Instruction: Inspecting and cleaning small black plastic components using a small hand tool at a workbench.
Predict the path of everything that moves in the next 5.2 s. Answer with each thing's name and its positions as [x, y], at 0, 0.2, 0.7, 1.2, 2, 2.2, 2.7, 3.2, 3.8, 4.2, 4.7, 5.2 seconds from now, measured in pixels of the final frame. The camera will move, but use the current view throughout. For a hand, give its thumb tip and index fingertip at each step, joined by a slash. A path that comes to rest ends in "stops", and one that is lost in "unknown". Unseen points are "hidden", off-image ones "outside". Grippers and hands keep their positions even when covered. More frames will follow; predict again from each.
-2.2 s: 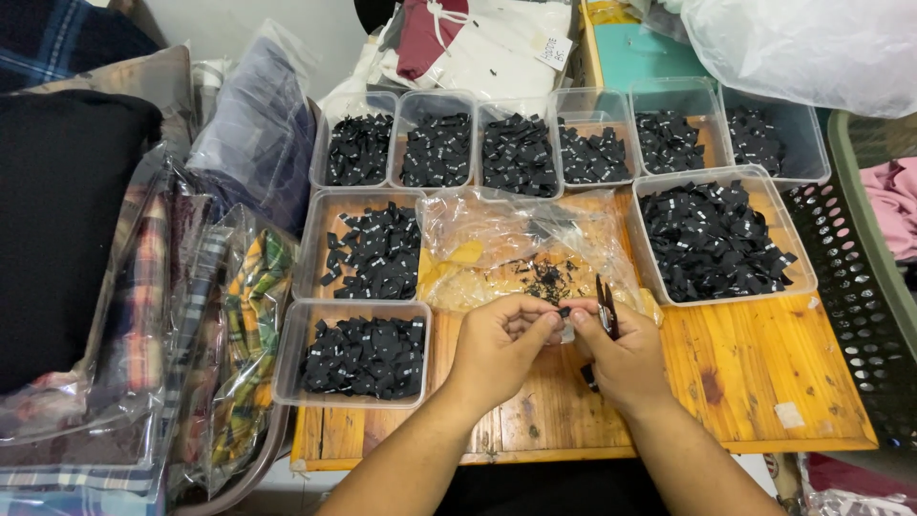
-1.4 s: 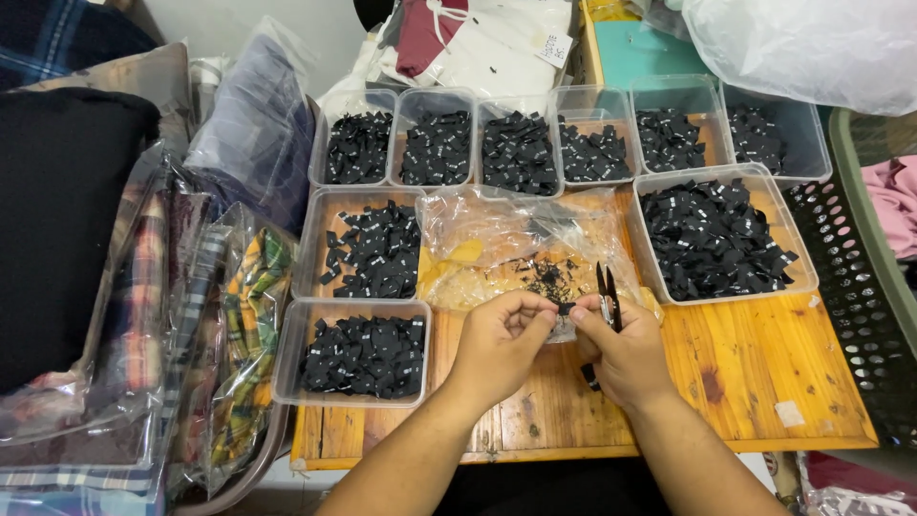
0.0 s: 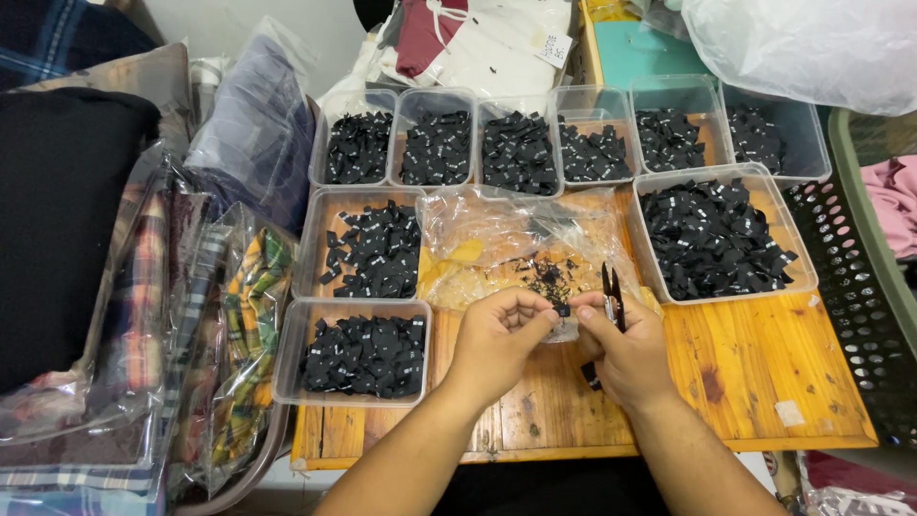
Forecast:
black thread snips: [613, 300] [610, 301] [606, 306] [599, 309] [595, 310] [600, 312] [608, 306] [607, 311] [614, 324] [611, 325] [601, 324] [602, 313]
right hand: [580, 307]/[574, 299] [573, 312]/[573, 303] [567, 317]/[573, 311] [566, 316]/[565, 314] [578, 317]/[571, 321] [576, 318]/[572, 319] [584, 309]/[579, 311] [584, 317]/[573, 310] [577, 330]/[583, 321] [572, 326]/[579, 320] [572, 328]/[570, 323] [576, 325]/[565, 317]

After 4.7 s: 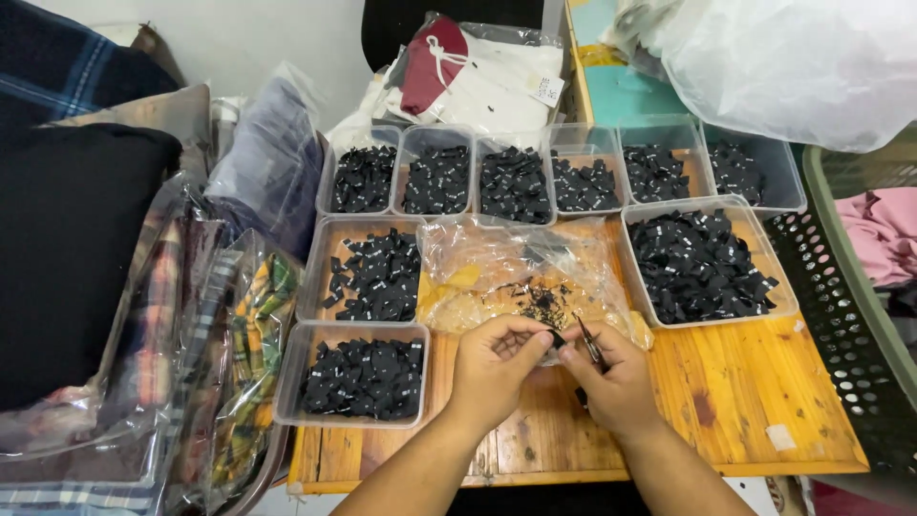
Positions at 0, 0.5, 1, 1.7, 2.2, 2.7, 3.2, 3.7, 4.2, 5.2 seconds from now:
black thread snips: [592, 345] [593, 336] [580, 350] [603, 345] [675, 339] [648, 368] [618, 367] [625, 346] [581, 307] [591, 321]
small black label: [556, 338] [551, 337] [496, 302] hidden hidden hidden hidden hidden hidden hidden
small black label: hidden hidden hidden hidden [590, 403] [599, 405] [543, 354] [553, 327] [545, 314] [543, 319]
left hand: [548, 339]/[549, 331] [541, 335]/[542, 326] [483, 296]/[481, 299] [408, 199]/[412, 185] [579, 406]/[584, 398] [596, 414]/[593, 409] [544, 361]/[540, 332] [554, 343]/[549, 308] [549, 343]/[548, 296] [534, 321]/[537, 309]
right hand: [564, 349]/[562, 345] [568, 347]/[557, 339] [565, 347]/[561, 332] [591, 334]/[567, 329] [655, 331]/[636, 332] [623, 352]/[613, 348] [588, 368]/[586, 361] [593, 346]/[585, 334] [558, 321]/[555, 315] [554, 329]/[551, 313]

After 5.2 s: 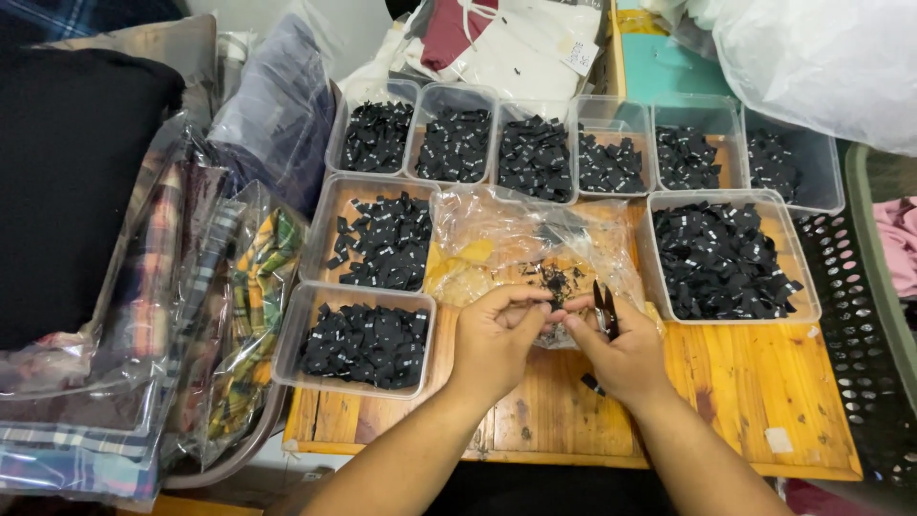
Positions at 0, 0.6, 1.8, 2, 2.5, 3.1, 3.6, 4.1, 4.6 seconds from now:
right hand: [565, 316]/[564, 300] [566, 314]/[569, 305] [579, 319]/[558, 330] [572, 321]/[558, 336] stops

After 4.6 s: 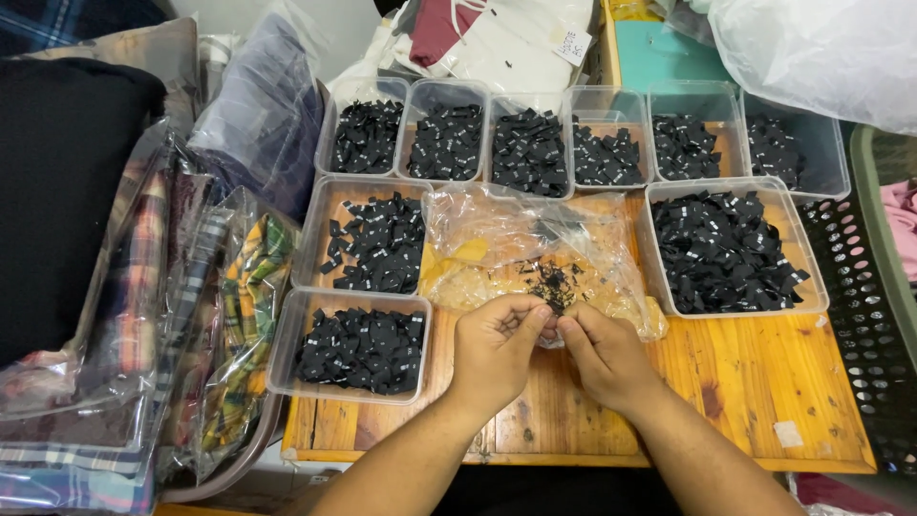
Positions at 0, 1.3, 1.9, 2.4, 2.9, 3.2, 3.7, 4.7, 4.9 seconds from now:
small black label: [556, 310] [557, 310] [558, 312] [559, 309] [557, 311] [559, 306] [534, 296] [556, 311] [556, 310]
left hand: [545, 308]/[554, 307] [542, 308]/[549, 307] [543, 309]/[550, 307] [542, 307]/[547, 306] [544, 310]/[549, 308] [543, 306]/[549, 300] [527, 303]/[527, 293] [552, 315]/[548, 310] [557, 323]/[557, 303]
right hand: [565, 316]/[558, 339] [569, 318]/[562, 341] [570, 319]/[561, 342] [572, 317]/[565, 338] [566, 316]/[560, 338] [578, 315]/[565, 333] [575, 317]/[572, 295] [566, 322]/[565, 315] [564, 325]/[564, 319]

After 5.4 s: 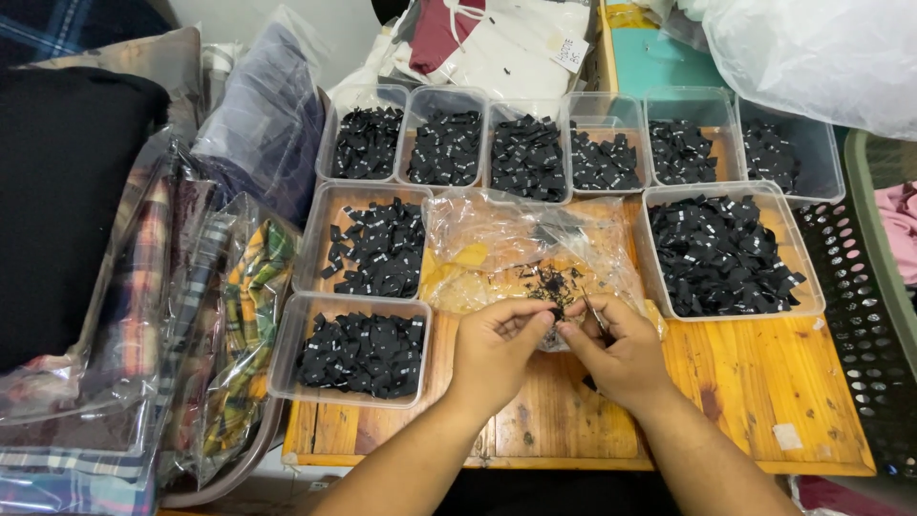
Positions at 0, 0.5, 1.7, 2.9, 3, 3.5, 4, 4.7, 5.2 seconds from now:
black thread snips: [598, 321] [597, 317] [598, 317] [599, 311] [600, 309] [601, 312] [607, 359] [590, 375] [589, 376]
small black label: [557, 312] [560, 314] [559, 316] [561, 316] [560, 315] [562, 315] [439, 340] hidden hidden
left hand: [550, 314]/[554, 301] [554, 312]/[559, 303] [554, 320]/[546, 292] [555, 322]/[545, 291] [552, 321]/[544, 292] [556, 323]/[551, 305] [424, 351]/[420, 327] [378, 353]/[376, 331] [375, 354]/[388, 339]
right hand: [568, 327]/[569, 314] [569, 317]/[567, 308] [569, 323]/[568, 314] [572, 318]/[568, 317] [577, 318]/[572, 315] [574, 318]/[571, 309] [598, 378]/[600, 365] [589, 391]/[603, 382] [584, 397]/[593, 388]

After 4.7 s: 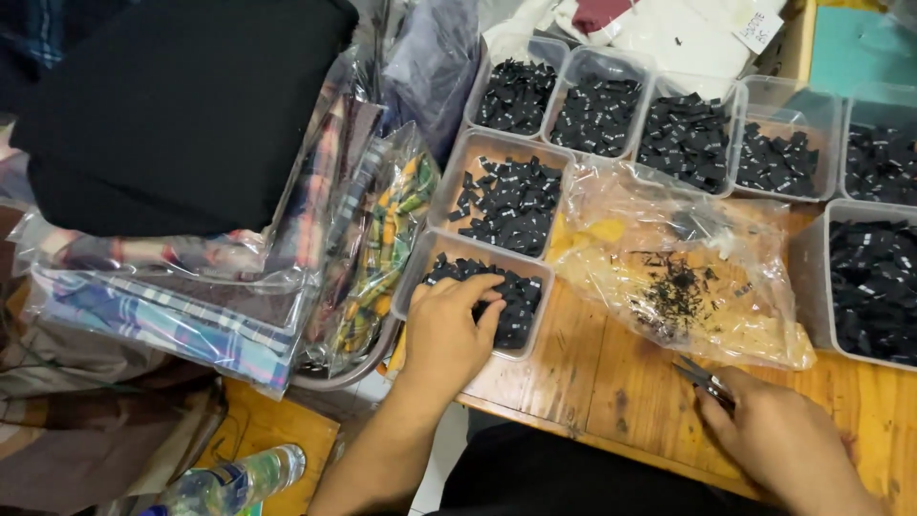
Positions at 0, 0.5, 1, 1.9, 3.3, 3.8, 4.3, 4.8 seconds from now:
black thread snips: [705, 383] [704, 383] [688, 388] [671, 382] [790, 324] [768, 328] [784, 325] [782, 326]
small black label: hidden hidden hidden [565, 243] [741, 310] [728, 308] [742, 310] [738, 311]
left hand: [498, 303]/[500, 281] [498, 302]/[512, 291] [511, 307]/[512, 310] [547, 246]/[555, 246] [747, 313]/[757, 299] [721, 308]/[734, 300] [748, 306]/[754, 294] [742, 313]/[748, 305]
right hand: [702, 399]/[717, 394] [695, 403]/[704, 396] [676, 400]/[677, 394] [645, 392]/[641, 355] [746, 318]/[739, 333] [734, 318]/[729, 315] stops

